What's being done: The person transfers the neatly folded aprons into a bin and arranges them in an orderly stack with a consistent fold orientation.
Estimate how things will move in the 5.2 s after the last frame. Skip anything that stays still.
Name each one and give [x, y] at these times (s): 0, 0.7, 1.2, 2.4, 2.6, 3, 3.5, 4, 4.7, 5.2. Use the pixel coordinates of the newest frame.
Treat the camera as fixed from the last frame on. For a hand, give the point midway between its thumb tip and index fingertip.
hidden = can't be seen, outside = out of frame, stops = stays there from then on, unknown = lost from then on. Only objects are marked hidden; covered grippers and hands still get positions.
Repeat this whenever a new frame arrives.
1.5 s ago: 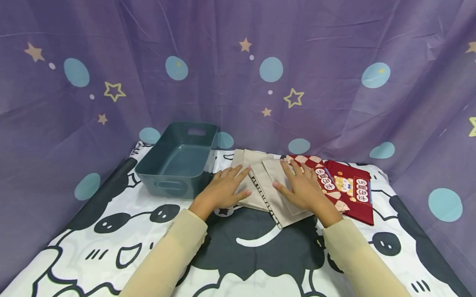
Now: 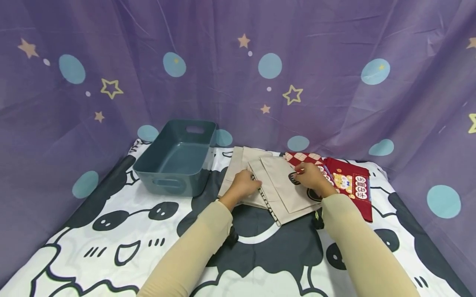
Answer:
folded beige apron with black print: [283, 188] [283, 186] [278, 177] [247, 154] [240, 150] [223, 146] [204, 144] [192, 143] [180, 138] [178, 140]
left hand: [252, 183] [254, 177] [248, 167] [217, 140] [209, 137] [193, 133] [177, 134] [166, 131] [155, 127] [155, 128]
right hand: [289, 173] [287, 171] [286, 164] [262, 141] [254, 138] [239, 136] [223, 135] [211, 134] [199, 131] [195, 137]

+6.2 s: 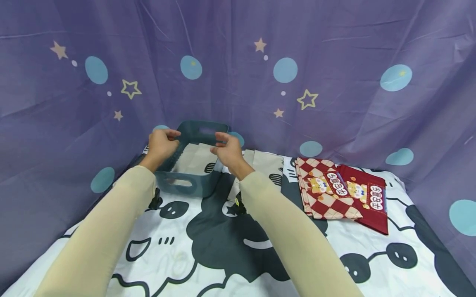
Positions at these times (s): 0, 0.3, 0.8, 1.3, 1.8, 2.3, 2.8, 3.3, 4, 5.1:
folded beige apron with black print: [266, 167] [266, 167] [266, 167] [266, 167] [266, 167] [266, 167] [266, 167] [259, 181] [260, 180] [261, 174]
left hand: [172, 138] [176, 138] [193, 137] [214, 141] [235, 150] [245, 159] [242, 171] [240, 177] [233, 174] [236, 170]
right hand: [207, 140] [208, 139] [217, 139] [235, 146] [254, 151] [265, 156] [266, 169] [272, 177] [273, 178] [276, 170]

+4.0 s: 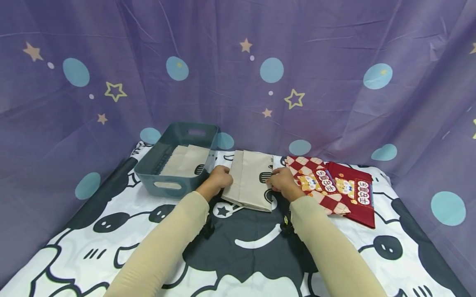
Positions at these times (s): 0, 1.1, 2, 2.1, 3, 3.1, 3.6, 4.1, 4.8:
folded beige apron with black print: [250, 180] [251, 174] [254, 162] [254, 162] [254, 150] [253, 148] [247, 145] [237, 144] [222, 144]
left hand: [223, 175] [226, 171] [229, 159] [229, 157] [226, 145] [225, 144] [218, 139] [209, 139] [194, 139]
right hand: [264, 178] [266, 170] [271, 157] [272, 156] [271, 144] [271, 143] [265, 140] [256, 139] [241, 138]

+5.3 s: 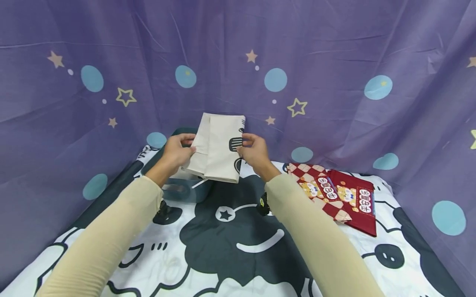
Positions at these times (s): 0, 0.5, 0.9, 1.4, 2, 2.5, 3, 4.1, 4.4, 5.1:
folded beige apron with black print: [218, 147] [207, 147] [200, 147] [194, 148] [190, 147] [189, 162] stops
left hand: [190, 142] [180, 141] [173, 141] [169, 142] [164, 141] [165, 141] [171, 144] [202, 148] [213, 149] [226, 151]
right hand: [234, 141] [224, 140] [216, 142] [210, 145] [203, 148] [203, 147] [204, 148] [227, 153] [236, 155] [256, 163]

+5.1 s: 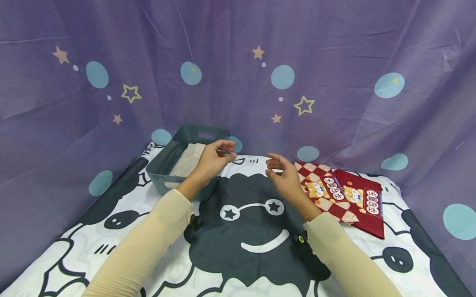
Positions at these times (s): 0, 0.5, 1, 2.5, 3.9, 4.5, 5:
left hand: [231, 149] [239, 155] [247, 164] [273, 179] [295, 189] [298, 192] [298, 193]
right hand: [261, 162] [272, 170] [281, 176] [323, 169] [339, 179] [339, 189] [338, 193]

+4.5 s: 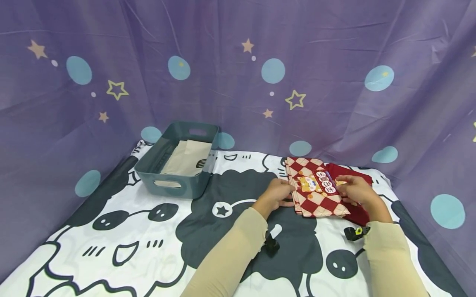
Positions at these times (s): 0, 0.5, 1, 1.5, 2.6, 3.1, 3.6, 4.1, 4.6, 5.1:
folded red and cream checkered apron: [315, 186] [315, 186] [314, 186] [314, 186] [310, 184] [310, 181] [305, 176] [298, 175] [290, 179] [279, 180]
left hand: [290, 187] [290, 188] [290, 187] [292, 188] [289, 188] [287, 185] [281, 180] [274, 180] [265, 183] [254, 183]
right hand: [331, 184] [330, 187] [327, 186] [324, 185] [322, 185] [322, 182] [318, 179] [311, 178] [303, 182] [292, 183]

